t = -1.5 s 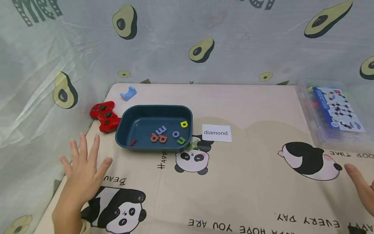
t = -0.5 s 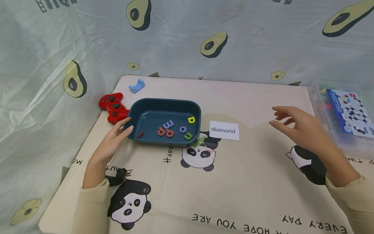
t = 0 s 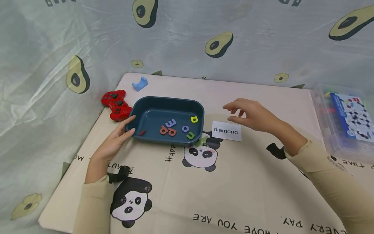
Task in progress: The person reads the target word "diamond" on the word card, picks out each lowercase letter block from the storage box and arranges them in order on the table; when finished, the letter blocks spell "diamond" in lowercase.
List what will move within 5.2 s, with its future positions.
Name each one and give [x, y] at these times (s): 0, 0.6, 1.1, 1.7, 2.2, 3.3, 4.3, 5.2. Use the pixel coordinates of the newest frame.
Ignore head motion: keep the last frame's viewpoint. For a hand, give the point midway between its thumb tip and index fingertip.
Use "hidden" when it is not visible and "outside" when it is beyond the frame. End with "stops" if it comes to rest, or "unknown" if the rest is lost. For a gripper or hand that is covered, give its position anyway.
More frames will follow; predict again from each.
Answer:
red letter d block: [172, 132] [172, 132] [172, 132] [172, 132] [171, 132] [193, 126] [208, 152] [208, 152]
right hand: [225, 115] [189, 119] [175, 129] [168, 133] [168, 132] [192, 127] [207, 152] [207, 153]

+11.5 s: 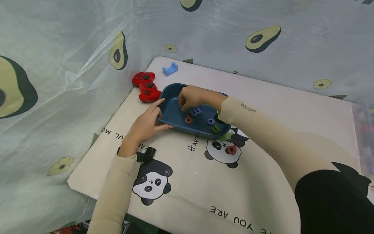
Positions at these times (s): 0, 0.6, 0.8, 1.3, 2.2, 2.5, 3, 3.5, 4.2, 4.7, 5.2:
dark teal plastic storage box: [195, 110] [195, 110] [195, 110] [195, 110] [195, 110] [195, 110] [195, 110] [195, 110] [195, 110] [190, 95] [193, 103]
red letter i block: [183, 102] [209, 105] [229, 111] [258, 138] [249, 149] [247, 149] [246, 147] stops
yellow letter a block: hidden [221, 113] [221, 113] [221, 113] [221, 113] [221, 113] [221, 113] [221, 113] [221, 113] [213, 89] [181, 96]
purple letter m block: [196, 112] [196, 112] [196, 112] [196, 112] [196, 112] [196, 112] [196, 112] [196, 112] [196, 112] [189, 99] [172, 97]
purple letter o block: [211, 122] [211, 122] [211, 122] [211, 122] [211, 122] [211, 122] [211, 122] [211, 122] [211, 122] [205, 99] [176, 102]
green letter n block: [216, 129] [216, 129] [216, 129] [216, 129] [216, 129] [216, 129] [216, 129] [216, 129] [216, 129] [198, 118] [179, 106]
red letter d block: [188, 120] [188, 120] [188, 120] [188, 120] [188, 120] [188, 120] [188, 120] [188, 120] [188, 120] [183, 107] [169, 106]
left hand: [164, 123] [165, 123] [165, 123] [166, 123] [165, 123] [165, 123] [165, 123] [165, 123] [165, 124] [161, 116] [163, 120]
right hand: [179, 109] [201, 110] [220, 116] [251, 142] [244, 153] [241, 152] [241, 149] [242, 148] [237, 149] stops

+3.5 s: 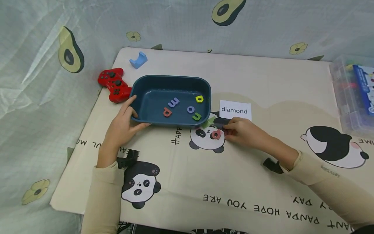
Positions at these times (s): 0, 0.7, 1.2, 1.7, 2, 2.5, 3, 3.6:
dark teal plastic storage box: [171, 101] [171, 101] [162, 86] [166, 95] [168, 100] [170, 102] stops
yellow letter a block: [199, 99] [199, 99] [186, 76] [152, 90] [155, 94] stops
purple letter m block: [173, 102] [173, 102] [163, 90] [143, 92] [146, 96] stops
purple letter o block: [191, 109] [191, 109] [179, 89] [148, 97] [151, 100] stops
green letter n block: [196, 116] [196, 116] [176, 109] [152, 101] [155, 104] stops
red letter d block: [167, 112] [167, 112] [158, 101] [141, 102] [145, 105] stops
left hand: [140, 122] [139, 123] [133, 115] [136, 119] [138, 123] [139, 124] stops
right hand: [222, 133] [218, 135] [218, 136] [219, 136] [219, 136] [219, 135] [221, 112] [170, 81]

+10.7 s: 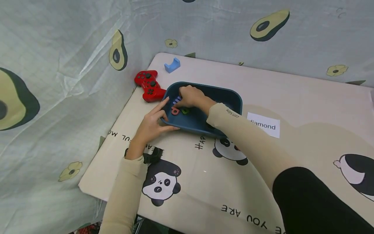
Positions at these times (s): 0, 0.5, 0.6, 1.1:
purple letter m block: [177, 101] [177, 100] [179, 100] [196, 99]
right hand: [175, 103] [175, 101] [175, 101] [194, 101]

